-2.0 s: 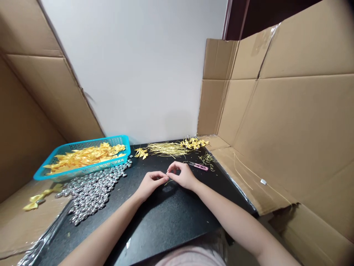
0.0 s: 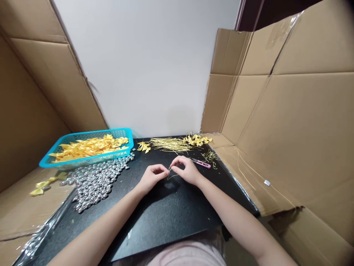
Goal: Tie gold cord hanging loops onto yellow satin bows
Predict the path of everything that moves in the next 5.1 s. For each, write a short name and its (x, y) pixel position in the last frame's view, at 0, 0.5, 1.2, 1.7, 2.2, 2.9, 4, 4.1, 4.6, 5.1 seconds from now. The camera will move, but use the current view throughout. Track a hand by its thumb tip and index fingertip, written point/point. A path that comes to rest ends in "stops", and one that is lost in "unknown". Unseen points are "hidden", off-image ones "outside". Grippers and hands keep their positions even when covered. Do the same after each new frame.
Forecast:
gold cord: (171, 176) (168, 174) (168, 174) (170, 177) (169, 181) (168, 187) (170, 184) (170, 183) (170, 182) (170, 180)
left hand: (171, 173)/(168, 177) (166, 170)/(165, 173) (168, 170)/(166, 175) (171, 176)/(168, 179) (171, 181)/(168, 184) (170, 190)/(168, 192) (170, 175)/(169, 180) (169, 174)/(169, 180) (170, 174)/(168, 179) (169, 173)/(171, 175)
right hand: (173, 168)/(172, 169) (169, 170)/(165, 170) (169, 170)/(166, 169) (170, 174)/(169, 173) (169, 180)/(168, 178) (169, 188)/(170, 185) (169, 175)/(171, 176) (169, 174)/(171, 176) stops

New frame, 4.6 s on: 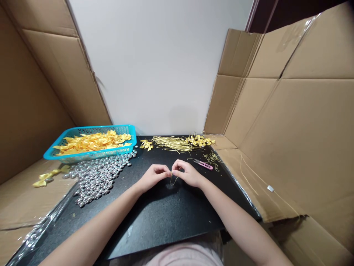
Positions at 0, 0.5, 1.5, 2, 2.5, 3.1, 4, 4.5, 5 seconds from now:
gold cord: (173, 181) (172, 180) (169, 171) stops
left hand: (172, 174)/(170, 178) (171, 172)/(173, 174) (170, 167)/(170, 171) (171, 169)/(173, 168) (171, 169)/(170, 165) (169, 168)/(169, 168) (168, 171)/(174, 167) (173, 172)/(173, 167) (174, 174)/(172, 168)
right hand: (171, 172)/(174, 174) (170, 171)/(173, 173) (166, 173)/(167, 171) (169, 167)/(171, 171) stops

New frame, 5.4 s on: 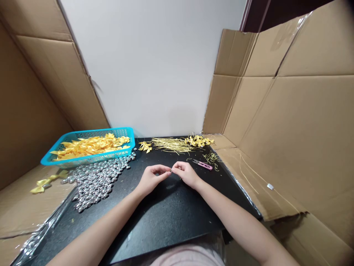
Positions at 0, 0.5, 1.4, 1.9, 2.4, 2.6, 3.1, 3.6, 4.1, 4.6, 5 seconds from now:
left hand: (171, 173)/(171, 171) (172, 174)/(172, 171) (171, 173)/(171, 169) (172, 177)/(174, 173) (173, 176)/(174, 178) (171, 178)/(174, 179) (172, 178)/(172, 181) (171, 178)/(170, 182) (171, 176)/(170, 179) (166, 170)/(166, 174) (168, 171)/(167, 176)
right hand: (171, 170)/(173, 172) (172, 168)/(174, 170) (176, 165)/(177, 168) (176, 166)/(177, 169) (175, 168)/(176, 170) (175, 167)/(176, 170) (175, 168)/(176, 170) (176, 167)/(177, 169) (177, 165)/(178, 167) (176, 168)/(176, 171) (170, 171)/(167, 168)

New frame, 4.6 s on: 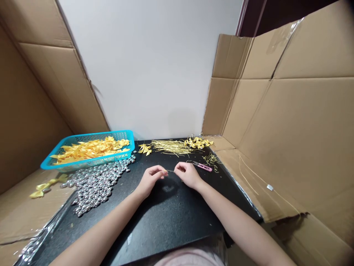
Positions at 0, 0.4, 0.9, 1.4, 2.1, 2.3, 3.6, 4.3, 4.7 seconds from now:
gold cord: (171, 171) (169, 174) (170, 175) (170, 175) (170, 174) (170, 173) (170, 178) (172, 171) (178, 170)
left hand: (166, 172)/(166, 176) (167, 174)/(167, 178) (169, 175)/(168, 179) (170, 175)/(169, 178) (168, 175)/(168, 178) (167, 173)/(167, 176) (169, 178)/(169, 183) (168, 177)/(168, 181) (165, 173)/(167, 175)
right hand: (175, 170)/(176, 174) (170, 173)/(167, 171) (172, 174)/(172, 177) (172, 173)/(173, 177) (173, 173)/(173, 177) (173, 172)/(173, 176) (172, 176)/(173, 178) (175, 168)/(174, 171) (179, 163)/(177, 166)

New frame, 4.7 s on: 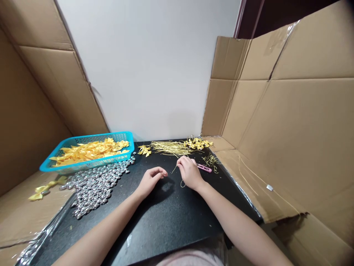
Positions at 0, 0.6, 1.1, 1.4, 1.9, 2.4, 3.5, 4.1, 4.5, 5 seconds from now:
gold cord: (178, 171) (171, 171) (169, 169) (172, 170) (172, 183) (172, 186) (177, 192) stops
pink thread snips: (203, 167) (203, 167) (203, 167) (203, 167) (203, 167) (203, 167) (198, 166) (192, 159) (175, 171) (176, 172)
left hand: (164, 174)/(167, 177) (168, 176)/(168, 181) (165, 168)/(169, 171) (161, 167)/(160, 157) (167, 169)/(169, 170) (168, 170)/(170, 171) (167, 170)/(169, 173) (165, 170)/(168, 173) (170, 171)/(170, 175) (171, 172)/(170, 177)
right hand: (179, 164)/(177, 167) (175, 169)/(173, 172) (172, 170)/(171, 174) (170, 167)/(171, 172) (166, 172)/(169, 177) (166, 173)/(168, 178) (195, 166)/(196, 164) (186, 157)/(186, 159) (174, 170)/(175, 176) (173, 172)/(173, 176)

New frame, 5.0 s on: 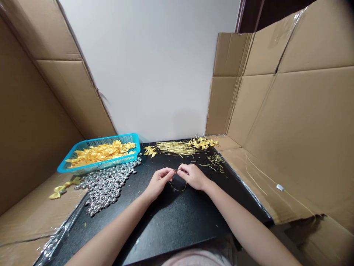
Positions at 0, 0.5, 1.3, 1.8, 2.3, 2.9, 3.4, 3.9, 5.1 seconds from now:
pink thread snips: (180, 171) (180, 172) (181, 172) (181, 172) (181, 173) (181, 172) (192, 160) (179, 171) (201, 157)
left hand: (175, 172)/(175, 176) (176, 172)/(176, 177) (175, 172)/(177, 177) (175, 172)/(176, 177) (175, 172)/(176, 178) (175, 173)/(176, 178) (173, 172)/(174, 176) (174, 172)/(173, 178) (168, 169)/(168, 173)
right hand: (177, 172)/(178, 176) (178, 172)/(179, 176) (179, 172)/(180, 177) (179, 172)/(181, 176) (179, 172)/(179, 177) (179, 172)/(180, 177) (188, 161)/(189, 161) (177, 174)/(176, 173) (197, 157)/(197, 158)

